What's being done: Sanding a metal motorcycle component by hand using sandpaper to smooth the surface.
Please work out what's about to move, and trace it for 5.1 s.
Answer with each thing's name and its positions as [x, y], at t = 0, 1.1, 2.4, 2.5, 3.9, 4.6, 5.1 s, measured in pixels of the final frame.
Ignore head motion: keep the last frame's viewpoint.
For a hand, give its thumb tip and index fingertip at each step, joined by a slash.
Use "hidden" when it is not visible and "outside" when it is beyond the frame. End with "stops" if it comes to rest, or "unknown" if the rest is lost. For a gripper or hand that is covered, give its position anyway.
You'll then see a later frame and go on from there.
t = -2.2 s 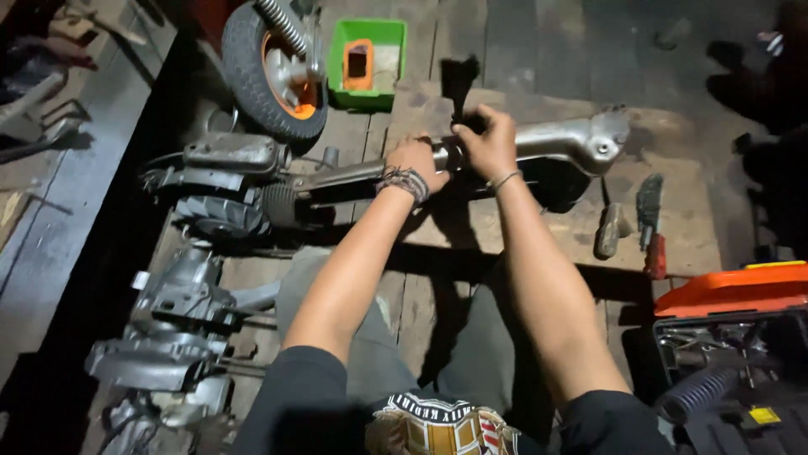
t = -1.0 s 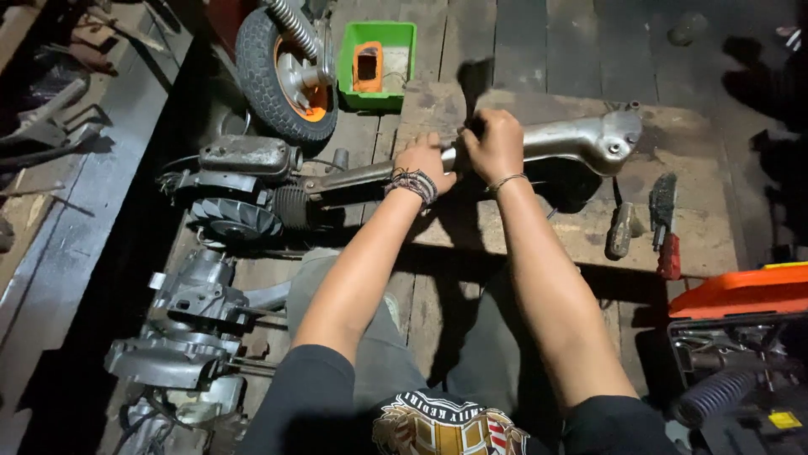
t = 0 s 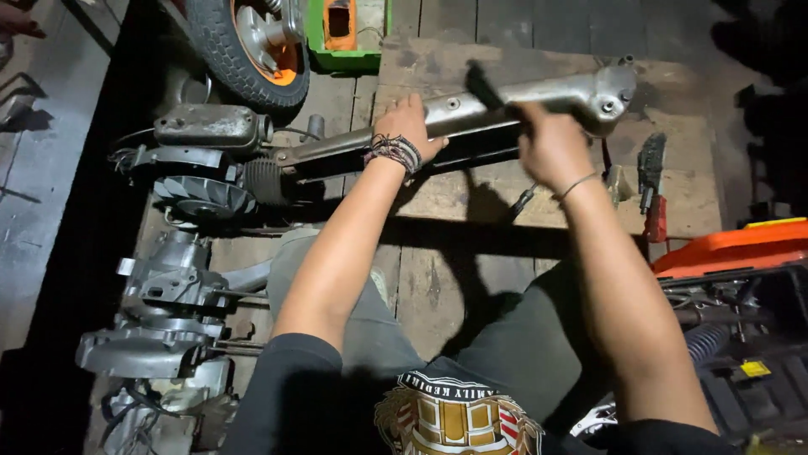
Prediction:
black flat hand tool with a pointed handle: [495, 99] [619, 96] [530, 86] [484, 96] [524, 86] [456, 96] [459, 80]
left hand: [443, 140]/[417, 115] [501, 123]/[479, 88] [488, 113]/[466, 83] [476, 114]/[455, 85] [425, 125]/[410, 92] [417, 130]/[391, 77] [415, 136]/[389, 75]
right hand: [520, 143]/[516, 115] [631, 121]/[640, 97] [537, 110]/[547, 97] [501, 123]/[508, 104] [545, 99]/[545, 101] [473, 123]/[471, 105] [472, 106]/[476, 94]

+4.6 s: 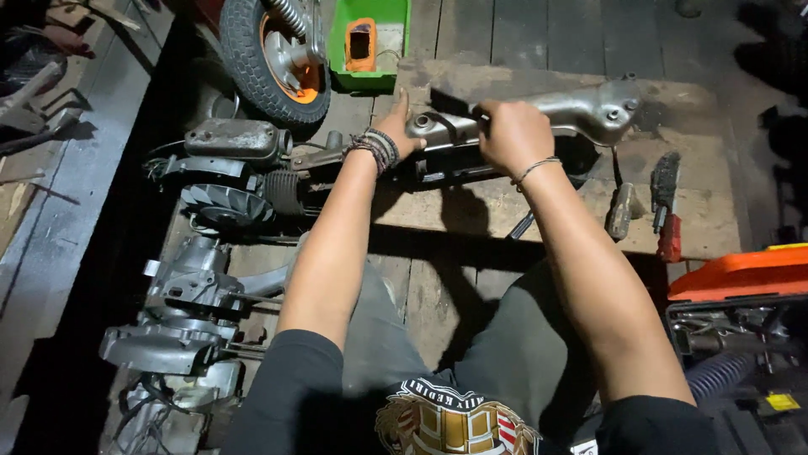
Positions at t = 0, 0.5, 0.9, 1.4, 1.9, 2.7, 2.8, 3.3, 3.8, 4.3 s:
black flat hand tool with a pointed handle: [465, 110] [467, 95] [452, 102] [487, 79] [437, 116] [438, 113] [438, 106] [440, 100] [439, 94] [485, 77]
left hand: [427, 142]/[404, 92] [425, 148]/[402, 91] [426, 145]/[403, 87] [425, 145]/[417, 108] [421, 141]/[415, 124] [439, 137]/[423, 133] [435, 148]/[411, 140] [428, 138]/[423, 131] [422, 144]/[411, 126] [427, 149]/[419, 112]
right hand: [480, 136]/[479, 118] [479, 120]/[485, 108] [469, 115]/[469, 111] [456, 88]/[455, 85] [426, 119]/[424, 119] [446, 129]/[441, 120] [449, 126]/[444, 121] [447, 121]/[441, 114] [446, 115]/[437, 110] [453, 93]/[456, 89]

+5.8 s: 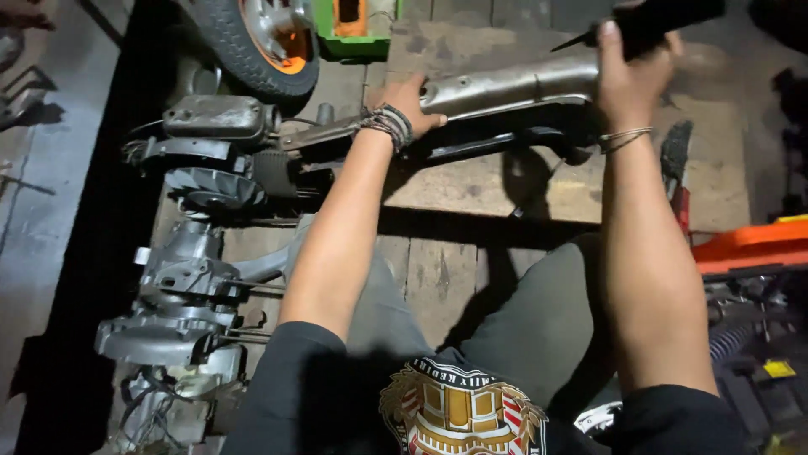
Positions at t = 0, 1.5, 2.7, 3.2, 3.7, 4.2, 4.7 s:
black flat hand tool with a pointed handle: [644, 25] [696, 97] [649, 86] [651, 78] [649, 82] [649, 96] [646, 97]
left hand: [445, 120]/[425, 80] [559, 100]/[530, 64] [626, 106]/[588, 63] [635, 101]/[586, 55] [624, 94]/[581, 71] [629, 95]/[585, 69] [629, 98]/[586, 73]
right hand: [610, 22]/[635, 15] [718, 113]/[706, 110] [643, 130]/[647, 112] [641, 112]/[648, 97] [649, 109]/[650, 100] [649, 124]/[647, 116] [645, 125]/[648, 116]

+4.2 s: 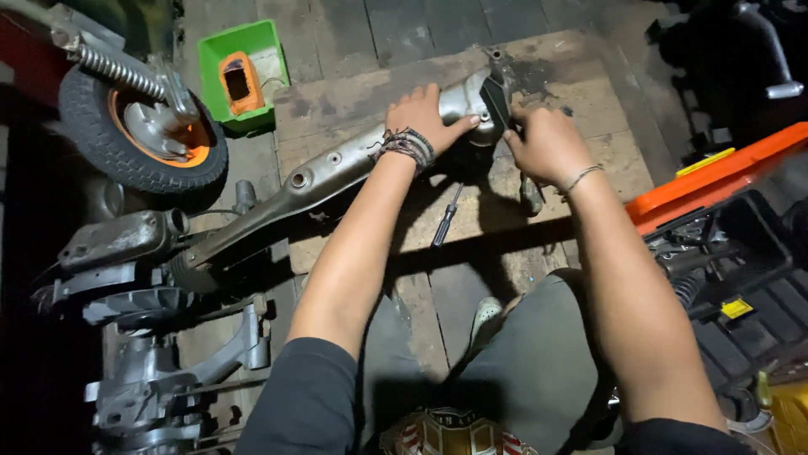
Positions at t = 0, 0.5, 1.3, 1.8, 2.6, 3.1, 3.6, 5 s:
black flat hand tool with a pointed handle: [500, 109] [499, 109] [512, 124] [520, 133] [515, 138] [511, 137] [522, 127] [501, 112]
right hand: [507, 135]/[508, 125] [506, 135]/[510, 124] [519, 146]/[522, 128] [525, 161]/[534, 143] [538, 172]/[550, 181] [544, 171]/[544, 181] [525, 153]/[534, 150] [502, 153]/[517, 160]

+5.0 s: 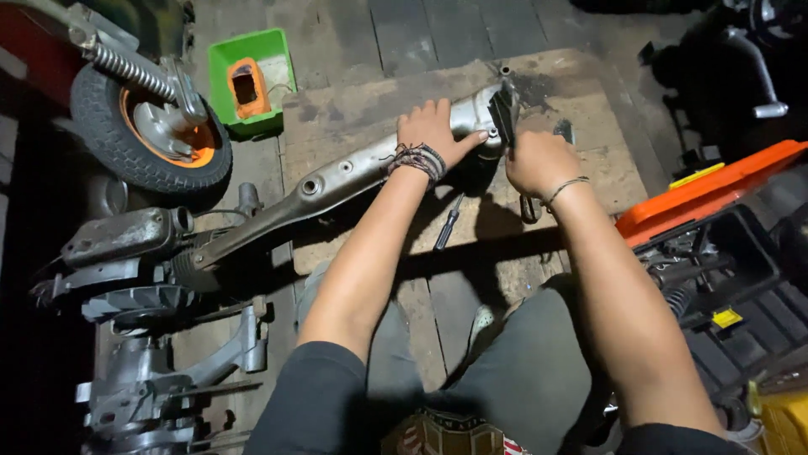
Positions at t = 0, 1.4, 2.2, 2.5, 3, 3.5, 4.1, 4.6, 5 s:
black flat hand tool with a pointed handle: [505, 121] [509, 115] [509, 130] [531, 108] [510, 138] [506, 116] [508, 131] stops
right hand: [505, 160]/[520, 167] [505, 139]/[513, 147] [503, 157]/[521, 169] [521, 133]/[523, 126] [505, 166]/[523, 181] [505, 134]/[516, 146] [504, 158]/[519, 177] [506, 156]/[518, 165] [509, 168]/[521, 179]

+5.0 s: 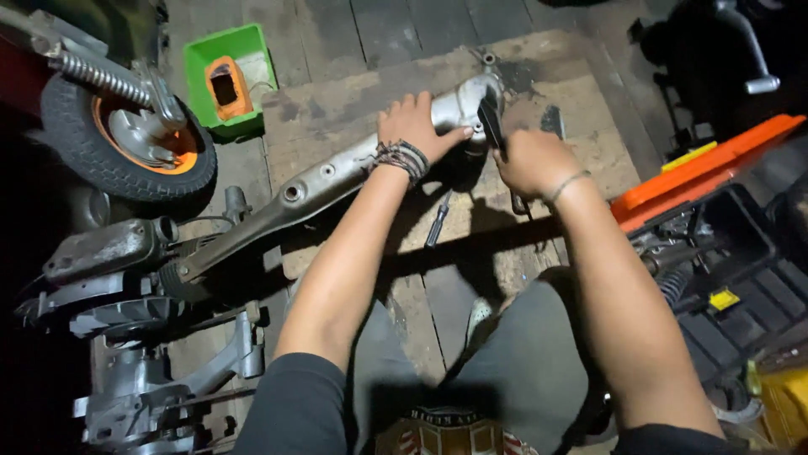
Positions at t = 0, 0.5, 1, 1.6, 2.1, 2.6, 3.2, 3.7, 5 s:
black flat hand tool with a pointed handle: [494, 126] [487, 115] [492, 122] [519, 129] [499, 140] [501, 120] [524, 93] [561, 107] [556, 135]
left hand: [472, 128]/[430, 107] [470, 127]/[430, 108] [472, 133]/[430, 111] [472, 127]/[422, 92] stops
right hand: [496, 160]/[510, 171] [485, 145]/[501, 148] [493, 153]/[506, 152] [526, 153]/[536, 166] [506, 168]/[527, 182] [502, 144]/[520, 162] [521, 119]/[526, 112] [522, 104]/[529, 117] [558, 158]/[565, 159]

